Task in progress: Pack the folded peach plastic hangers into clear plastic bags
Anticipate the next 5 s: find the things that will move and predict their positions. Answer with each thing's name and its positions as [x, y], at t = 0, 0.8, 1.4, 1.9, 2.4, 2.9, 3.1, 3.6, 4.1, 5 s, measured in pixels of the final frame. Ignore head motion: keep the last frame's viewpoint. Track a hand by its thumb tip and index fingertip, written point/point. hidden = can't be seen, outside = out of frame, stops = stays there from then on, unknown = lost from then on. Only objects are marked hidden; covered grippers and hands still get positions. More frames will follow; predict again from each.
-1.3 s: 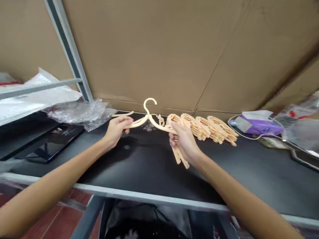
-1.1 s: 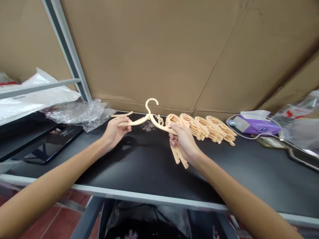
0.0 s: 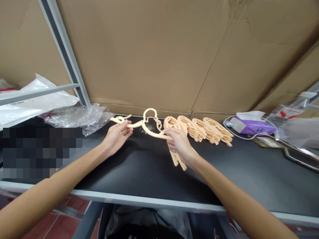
peach folding plastic hanger: [144, 124] [142, 137] [143, 143] [142, 145] [142, 144] [145, 139] [145, 138] [147, 145] [164, 140] [186, 150]
left hand: [127, 121]/[129, 122] [133, 122]/[129, 122] [145, 135]/[145, 134] [146, 137]/[146, 136] [146, 137]/[146, 136] [148, 158]/[148, 129] [148, 155]/[146, 127] [145, 160]/[149, 137] [145, 148]/[144, 126] [148, 142]/[149, 135]
right hand: [163, 132]/[164, 134] [160, 137]/[159, 141] [153, 143]/[152, 147] [151, 145]/[154, 151] [151, 144]/[154, 152] [153, 138]/[152, 140] [152, 138]/[152, 139] [152, 162]/[146, 136] [167, 152]/[168, 129] [182, 158]/[193, 142]

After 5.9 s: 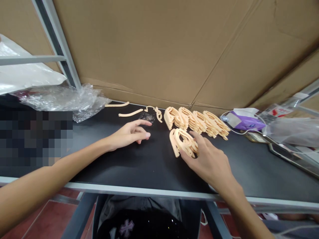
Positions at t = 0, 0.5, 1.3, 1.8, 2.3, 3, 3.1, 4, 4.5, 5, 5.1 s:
curved peach hanger arm: [131, 114] [131, 114] [130, 114] [130, 115] [126, 117] [130, 121] [129, 121] [131, 126] [131, 128] [133, 130] [133, 130]
peach plastic hanger hook: hidden hidden hidden hidden hidden [147, 109] [147, 110] [166, 100] [174, 100] [164, 104] [162, 107]
left hand: [152, 135]/[152, 127] [152, 136]/[152, 127] [135, 117]/[134, 113] [124, 117]/[125, 110] [118, 117]/[122, 118] [130, 120]/[127, 119] [131, 119]/[130, 119] [137, 127]/[136, 125] [137, 128]/[140, 130] [140, 128]/[143, 131] [140, 129]/[143, 132]
right hand: [185, 149]/[190, 133] [179, 146]/[185, 132] [180, 147]/[183, 134] [180, 142]/[187, 130] [148, 115]/[148, 112] [148, 121]/[144, 122] [147, 122]/[144, 123] [161, 116]/[156, 118] [167, 111]/[171, 120] [162, 117]/[160, 121] [159, 119]/[160, 124]

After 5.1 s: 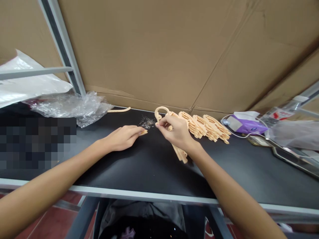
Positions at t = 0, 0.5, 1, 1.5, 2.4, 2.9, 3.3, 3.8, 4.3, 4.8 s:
curved peach hanger arm: [135, 134] [136, 137] [136, 136] [137, 137] [139, 140] [138, 143] stops
peach plastic hanger hook: [161, 112] [165, 110] [162, 112] [152, 120] [152, 123] [151, 128] [152, 125] [151, 125] [150, 127] [149, 127]
left hand: [141, 133]/[144, 136] [144, 136]/[146, 138] [144, 135]/[147, 136] [144, 135]/[146, 139] [144, 138]/[145, 142] [143, 139]/[144, 145] [141, 138]/[145, 142] [142, 141]/[143, 143] stops
right hand: [159, 124]/[161, 128] [162, 122]/[163, 125] [163, 120]/[155, 113] [149, 130]/[147, 131] [149, 133]/[147, 136] [149, 139]/[149, 143] [150, 136]/[149, 137] [150, 137]/[149, 139] stops

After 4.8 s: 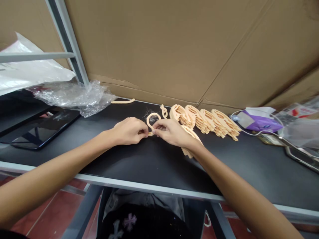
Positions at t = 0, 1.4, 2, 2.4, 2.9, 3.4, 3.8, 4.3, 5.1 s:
curved peach hanger arm: [140, 135] [138, 131] [138, 122] [136, 138] [132, 135] [136, 136] [136, 136] [134, 131] [134, 124]
peach plastic hanger hook: [153, 119] [149, 118] [153, 114] [156, 114] [152, 123] [152, 129] [152, 125] [151, 121] [151, 104]
curved peach hanger arm: [123, 102] [123, 102] [126, 101] [126, 101] [127, 106] [150, 115] [169, 115] [181, 111] [169, 119]
left hand: [145, 135]/[145, 138] [146, 126]/[142, 128] [124, 107]/[129, 100] [122, 107]/[126, 103] [124, 108]/[130, 104] [151, 121]/[146, 118] [163, 129]/[155, 133] [151, 132]/[147, 134] [152, 121]/[149, 117]
right hand: [154, 131]/[153, 134] [153, 129]/[149, 133] [156, 126]/[152, 130] [154, 125]/[151, 127] [152, 134]/[149, 136] [154, 112]/[151, 121] [166, 107]/[165, 115] [175, 104]/[177, 98] [163, 118]/[159, 121]

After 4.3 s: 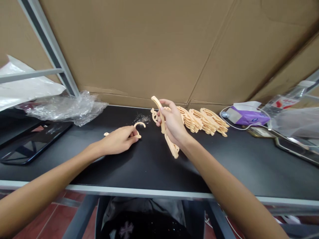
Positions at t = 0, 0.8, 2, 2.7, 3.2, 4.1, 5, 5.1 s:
curved peach hanger arm: [122, 138] [121, 131] hidden hidden hidden [119, 128] [109, 132] [108, 131]
peach plastic hanger hook: [140, 126] [138, 110] [140, 119] [141, 126] [140, 127] [133, 107] [130, 116] [129, 117]
curved peach hanger arm: [162, 115] [154, 123] [152, 124] [152, 128] [151, 132] [146, 130] [143, 131] [142, 130]
left hand: [140, 137]/[137, 139] [139, 126]/[138, 122] [139, 128]/[141, 129] [139, 135]/[143, 136] [141, 135]/[141, 138] [134, 122]/[136, 122] [125, 127]/[128, 129] [122, 127]/[125, 130]
right hand: [159, 108]/[159, 102] [149, 122]/[147, 126] [153, 124]/[150, 127] [152, 127]/[150, 133] [151, 130]/[151, 135] [144, 124]/[140, 127] [155, 120]/[155, 119] [155, 122]/[154, 122]

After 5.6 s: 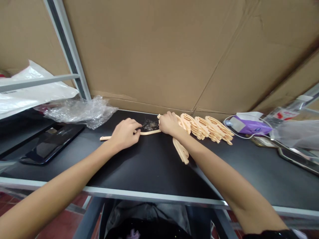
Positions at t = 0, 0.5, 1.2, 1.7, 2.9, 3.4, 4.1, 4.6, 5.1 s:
curved peach hanger arm: [113, 138] [109, 139] [109, 133] [108, 132] [109, 133] [110, 134] [114, 131] stops
peach plastic hanger hook: [135, 124] [131, 127] [126, 120] [116, 124] [118, 124] [118, 127] [125, 118] [121, 121] [121, 121]
curved peach hanger arm: [149, 133] [147, 138] [144, 137] [142, 138] stops
small peach plastic clip: hidden hidden [151, 133] [150, 132] [157, 139] stops
left hand: [138, 131]/[142, 129] [149, 138]/[150, 140] [143, 138]/[144, 139] [145, 139]/[143, 141] [148, 140]/[144, 143] [148, 140]/[146, 143] [148, 139]/[151, 143] stops
right hand: [161, 123]/[161, 123] [159, 124]/[160, 123] [161, 133]/[161, 134] [152, 132]/[152, 136] [158, 138]/[161, 144] [155, 140]/[159, 146] [159, 139]/[161, 145] stops

